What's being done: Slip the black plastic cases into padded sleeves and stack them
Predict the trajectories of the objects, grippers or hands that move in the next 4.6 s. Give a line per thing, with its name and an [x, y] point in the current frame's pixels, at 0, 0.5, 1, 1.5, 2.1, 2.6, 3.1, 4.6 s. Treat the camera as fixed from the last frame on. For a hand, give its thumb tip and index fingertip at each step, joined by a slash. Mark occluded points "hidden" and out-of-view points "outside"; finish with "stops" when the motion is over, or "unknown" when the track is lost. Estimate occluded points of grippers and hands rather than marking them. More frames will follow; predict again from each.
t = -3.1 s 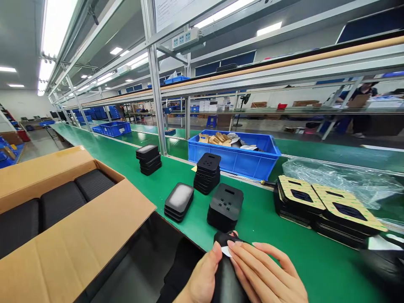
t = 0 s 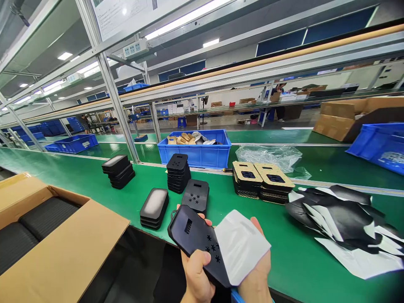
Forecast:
black plastic case: [200, 244] [185, 242] [197, 237] [195, 239] [196, 206] [212, 216] [217, 223] [194, 169]
black and white protective film: [241, 246] [329, 249] [334, 235] [338, 221] hidden hidden hidden hidden
left hand: [206, 252]/[194, 217] [190, 250]/[186, 216] [174, 216]/[197, 210] [171, 216]/[206, 217] [185, 211]/[177, 197] [198, 226]/[199, 211] [201, 231]/[199, 213] [163, 209]/[149, 193]
right hand: [250, 218]/[234, 220] [306, 220]/[303, 230] unknown

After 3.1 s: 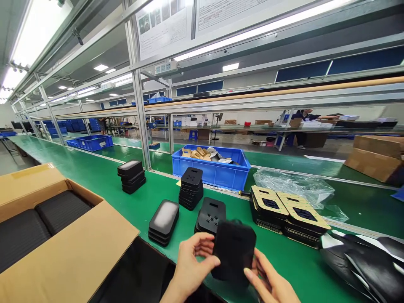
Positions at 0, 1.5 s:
black plastic case: [234, 252] [208, 185]
left hand: [217, 258]/[215, 236] [172, 223]/[160, 203]
right hand: [245, 264]/[241, 244] [209, 207]/[216, 197]

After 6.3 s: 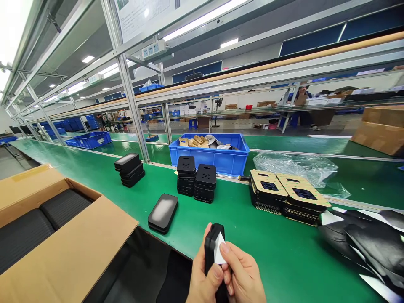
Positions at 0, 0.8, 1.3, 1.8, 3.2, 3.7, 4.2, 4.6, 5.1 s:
black plastic case: [214, 255] [194, 237] [203, 244] [202, 242] [190, 245] [208, 243] [205, 240] [209, 174] [204, 171]
black and white protective film: [220, 252] [216, 242] [219, 251] [234, 261] hidden [388, 253] hidden hidden hidden
right hand: [220, 241]/[218, 263] [239, 239]/[233, 262] [217, 236]/[211, 253] [249, 245]/[230, 236] unknown

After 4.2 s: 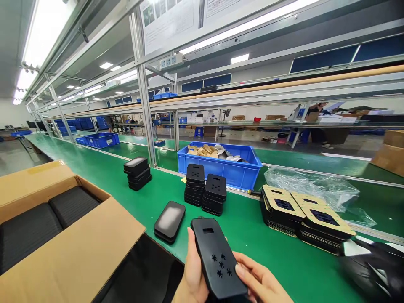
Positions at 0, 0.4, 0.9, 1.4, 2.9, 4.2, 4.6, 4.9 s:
black plastic case: [218, 257] [221, 186] [216, 182] stops
black plastic case: [170, 219] [170, 219] [173, 212] [222, 268] [247, 302] outside outside outside
black and white protective film: [170, 217] [170, 217] [173, 211] [222, 267] [247, 302] outside outside outside
left hand: [191, 227]/[221, 233] [179, 222]/[165, 202] [177, 223]/[162, 201] [220, 267]/[202, 231] unknown

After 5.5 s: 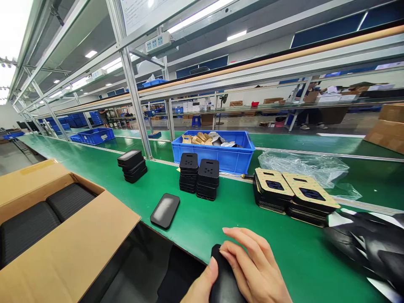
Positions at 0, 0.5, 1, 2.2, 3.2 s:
black plastic case: [226, 279] [225, 273] [221, 271] [209, 245] [207, 239]
black and white protective film: [226, 279] [225, 273] [221, 271] [225, 251] [244, 254]
left hand: [213, 255]/[237, 254] [207, 242]/[249, 269] [207, 243]/[230, 248] [212, 273]/[203, 220] [217, 248]/[211, 219]
right hand: [231, 251]/[224, 250] [228, 243]/[228, 246] [229, 246]/[230, 257] [257, 261]/[228, 265] [262, 237]/[237, 226]

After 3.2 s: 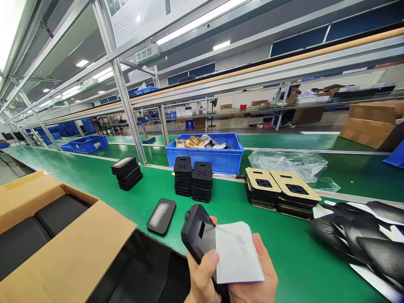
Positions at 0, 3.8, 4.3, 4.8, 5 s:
black plastic case: [202, 241] [207, 177] [201, 168] stops
black plastic case with film: [161, 216] [161, 216] [172, 212] [207, 246] [209, 256]
left hand: [211, 249]/[205, 221] [172, 223]/[157, 202] [178, 227]/[158, 203] [199, 231]/[202, 221] [192, 226]/[218, 224]
right hand: [252, 234]/[230, 225] [213, 179]/[217, 183] [211, 175]/[211, 175] [223, 221]/[216, 218] [224, 228]/[216, 228]

